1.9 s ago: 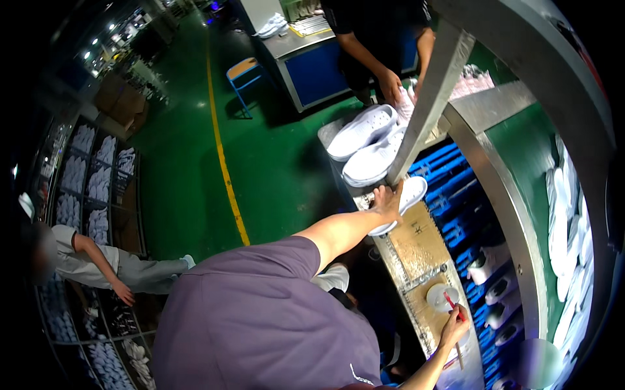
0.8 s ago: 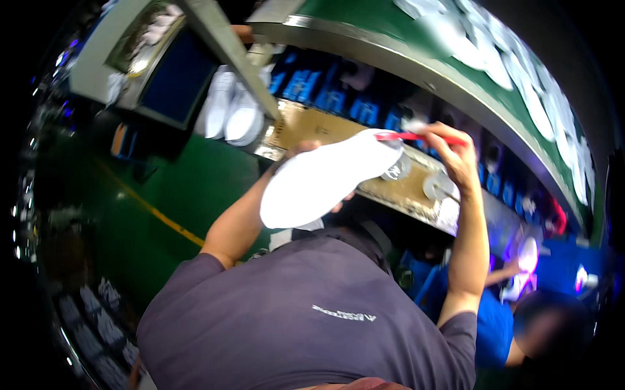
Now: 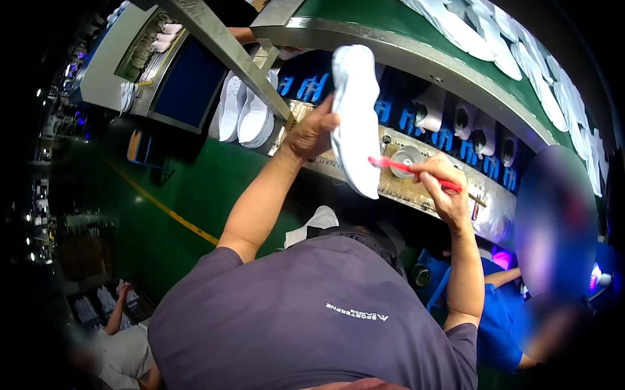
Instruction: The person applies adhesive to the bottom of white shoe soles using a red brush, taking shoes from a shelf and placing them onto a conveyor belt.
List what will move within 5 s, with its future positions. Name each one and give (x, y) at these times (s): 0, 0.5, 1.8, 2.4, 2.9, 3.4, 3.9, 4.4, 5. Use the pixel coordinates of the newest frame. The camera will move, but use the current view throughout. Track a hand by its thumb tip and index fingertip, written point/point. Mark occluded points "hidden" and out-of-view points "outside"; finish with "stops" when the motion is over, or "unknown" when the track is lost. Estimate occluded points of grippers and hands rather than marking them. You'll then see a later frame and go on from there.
red brush: (414, 171) (417, 171) (415, 133) (408, 151) (461, 182) (418, 191) (351, 162) (291, 123) (299, 142)
white shoe sole: (356, 119) (326, 88) (308, 155) (333, 159) (374, 49) (395, 3) (395, 3) (395, 3) hidden
white shoe sole: (229, 107) (229, 107) (229, 107) (229, 107) (229, 107) (229, 107) (229, 107) (236, 110) (237, 147)
white shoe sole: (255, 113) (255, 113) (255, 113) (255, 113) (255, 113) (255, 113) (255, 113) (256, 114) (256, 134)
stack of white shoe soles: (262, 123) (262, 123) (262, 123) (262, 123) (262, 123) (262, 123) (262, 123) (253, 118) (244, 132)
left hand: (339, 121)/(355, 91) (335, 125)/(334, 79) (289, 120)/(340, 148) (315, 137)/(346, 138) (356, 26)/(379, 26) (341, 178)/(337, 181) (227, 117)/(220, 111) (236, 109)/(238, 106) (237, 153)/(243, 148)
right hand: (425, 176)/(416, 168) (426, 171)/(417, 165) (421, 134)/(412, 127) (417, 152)/(407, 148) (474, 199)/(470, 180) (423, 205)/(422, 190) (338, 162)/(341, 158) (263, 130)/(280, 121) (262, 158)/(283, 144)

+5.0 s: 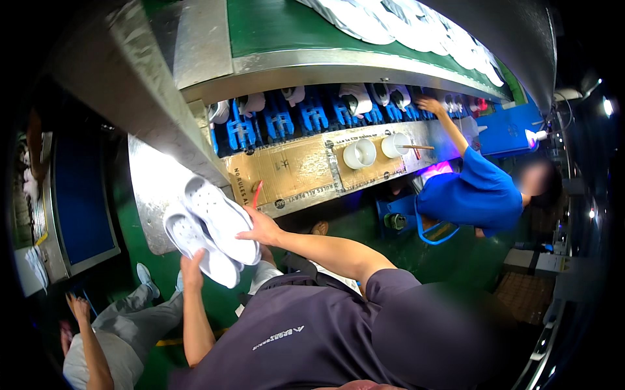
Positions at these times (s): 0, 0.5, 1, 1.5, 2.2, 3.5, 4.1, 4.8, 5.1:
red brush: (257, 197) (327, 200) (325, 155) (328, 161) (401, 156) (410, 159) (427, 142) (415, 146) (424, 150)
white shoe sole: hidden hidden hidden (292, 164) (369, 214) (388, 202) (391, 194) (382, 172) (388, 159)
white shoe sole: (200, 246) (267, 221) (267, 176) (318, 178) stops
white shoe sole: (223, 220) (299, 204) (296, 157) (316, 151) stops
white shoe sole: hidden (246, 196) (270, 170) hidden hidden hidden hidden hidden hidden
stack of white shoe soles: (226, 229) (301, 215) (297, 168) stops
left hand: (201, 251)/(196, 240) (263, 235)/(252, 218) (252, 183)/(226, 172) (302, 163)/(290, 151) (356, 223)/(340, 191) (374, 177)/(399, 190) (367, 171)/(397, 176) (367, 161)/(360, 147) (390, 168)/(353, 132)
right hand: (237, 238)/(240, 209) (301, 233)/(309, 205) (298, 180)/(310, 158) (307, 187)/(314, 162) (401, 158)/(394, 155) (413, 159)/(403, 159) (432, 140)/(421, 142) (421, 146)/(410, 145) (430, 147)/(418, 145)

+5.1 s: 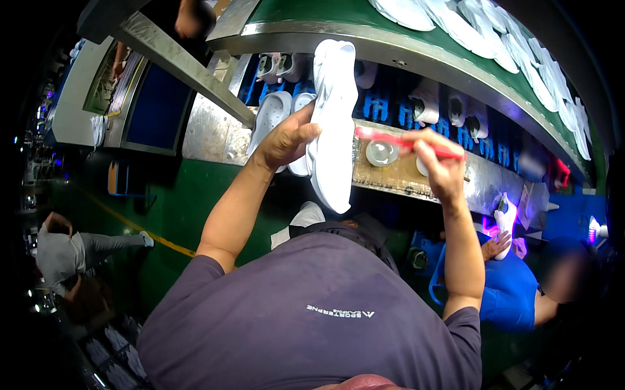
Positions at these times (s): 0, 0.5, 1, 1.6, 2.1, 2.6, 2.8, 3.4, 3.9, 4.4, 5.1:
red brush: (408, 144) (387, 169) (387, 160) (360, 170) (421, 174) (411, 153) (404, 151) (406, 148) (388, 147) (379, 131) (375, 154)
white shoe sole: (333, 125) (313, 114) (276, 102) (277, 156) (344, 68) (402, 8) stops
white shoe sole: (270, 122) (270, 122) (270, 122) (270, 122) (270, 122) (265, 129) (261, 128) (268, 162) (302, 196) (292, 160) (278, 109)
left hand: (318, 129)/(334, 101) (292, 111)/(320, 97) (285, 130)/(286, 83) (319, 167)/(297, 105) outside (279, 121)/(257, 105) (273, 139)/(247, 127) (272, 140)/(293, 139) (276, 181)/(331, 176) (268, 160)/(307, 130) (272, 125)/(293, 85)
right hand: (418, 143)/(404, 137) (392, 170)/(380, 165) (393, 159)/(383, 153) (373, 167)/(358, 163) (431, 178)/(424, 168) (415, 152)/(410, 148) (406, 146)/(404, 149) (407, 146)/(402, 144) (395, 148)/(383, 144) (387, 131)/(376, 126) (382, 155)/(369, 149)

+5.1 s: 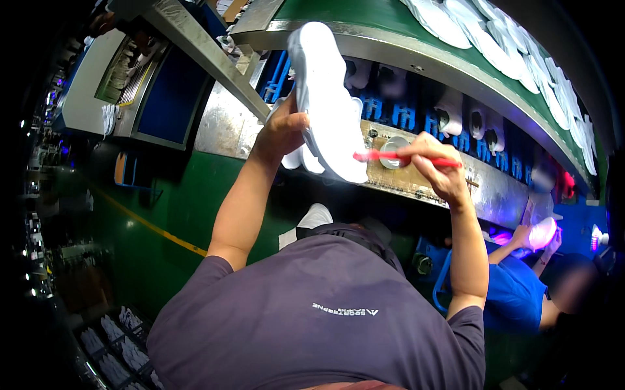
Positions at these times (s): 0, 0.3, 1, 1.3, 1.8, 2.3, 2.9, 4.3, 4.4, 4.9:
red brush: (406, 158) (418, 140) (418, 136) (408, 154) (405, 120) (408, 156) (406, 189) (402, 151) (403, 149) (414, 144)
white shoe sole: (327, 104) (324, 90) (314, 107) (328, 134) (356, 129) (306, 93) (342, 129) hidden hidden hidden
white shoe sole: (348, 127) (348, 127) (348, 127) (348, 127) (348, 127) (348, 127) (348, 127) (345, 143) (334, 150) (338, 135)
left hand: (309, 121)/(326, 83) (325, 142)/(319, 75) (331, 158)/(327, 125) (308, 156)/(326, 131) (317, 129)/(365, 126) (347, 154)/(330, 94) (355, 126)/(334, 89) (335, 141)/(336, 142) (323, 140)/(334, 140) (313, 131)/(343, 126)
right hand: (413, 160)/(401, 153) (423, 142)/(413, 135) (421, 135)/(415, 133) (408, 152)/(408, 151) (411, 123)/(401, 116) (413, 152)/(401, 150) (416, 187)/(398, 186) (402, 149)/(402, 149) (403, 147)/(402, 146) (417, 143)/(414, 142)

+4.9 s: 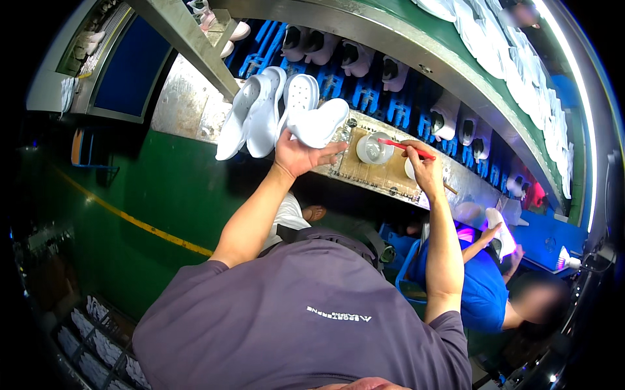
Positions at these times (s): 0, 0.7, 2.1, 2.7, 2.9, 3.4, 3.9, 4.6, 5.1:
red brush: (405, 148) (408, 163) (430, 132) (451, 111) (415, 163) (393, 146) (417, 136) (388, 178) (353, 218)
white shoe sole: (317, 123) (335, 95) (328, 135) (362, 122) (335, 83) (313, 104) (325, 104) (289, 169) (269, 128)
left hand: (293, 120)/(328, 117) (310, 78)/(348, 106) (311, 112)/(367, 135) (350, 168)/(373, 121) (327, 128)/(357, 80) (310, 147)/(342, 105) (314, 150)/(347, 113) (340, 158)/(329, 86) (324, 128)/(297, 60)
right hand: (409, 149)/(404, 146) (409, 163)/(406, 159) (437, 132)/(426, 125) (458, 117)/(448, 103) (424, 164)/(411, 156) (393, 145)/(390, 144) (424, 143)/(415, 131) (397, 176)/(382, 166) (361, 214)/(337, 207)

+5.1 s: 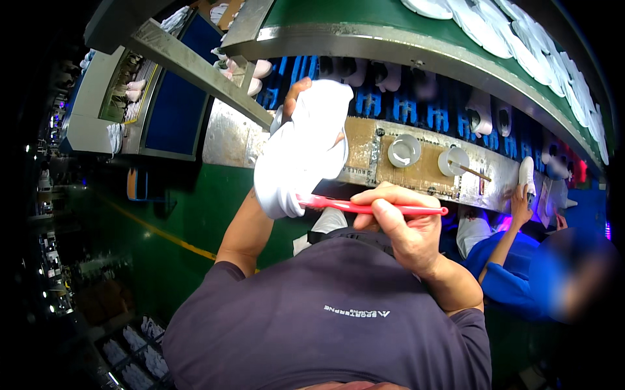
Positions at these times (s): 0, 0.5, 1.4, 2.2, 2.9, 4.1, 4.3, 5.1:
red brush: (371, 208) (452, 150) (428, 151) (442, 147) (422, 173) (428, 173) (428, 165) (437, 156)
white shoe sole: (303, 148) outside hidden hidden hidden hidden hidden hidden
white shoe sole: (289, 138) (289, 138) (291, 154) (330, 196) (349, 191) (321, 120) (319, 116) (329, 138)
left hand: (347, 140)/(305, 87) outside (298, 149)/(286, 136) (310, 164)/(343, 169) (324, 154)/(355, 147) (303, 111)/(310, 85) (312, 128)/(310, 97) (310, 129)/(323, 127)
right hand: (377, 203)/(357, 200) (467, 161)/(457, 145) (426, 148)/(425, 150) (451, 147)/(443, 144) (429, 172)/(416, 169) (433, 170)/(422, 168) (430, 165)/(418, 162) (439, 153)/(437, 153)

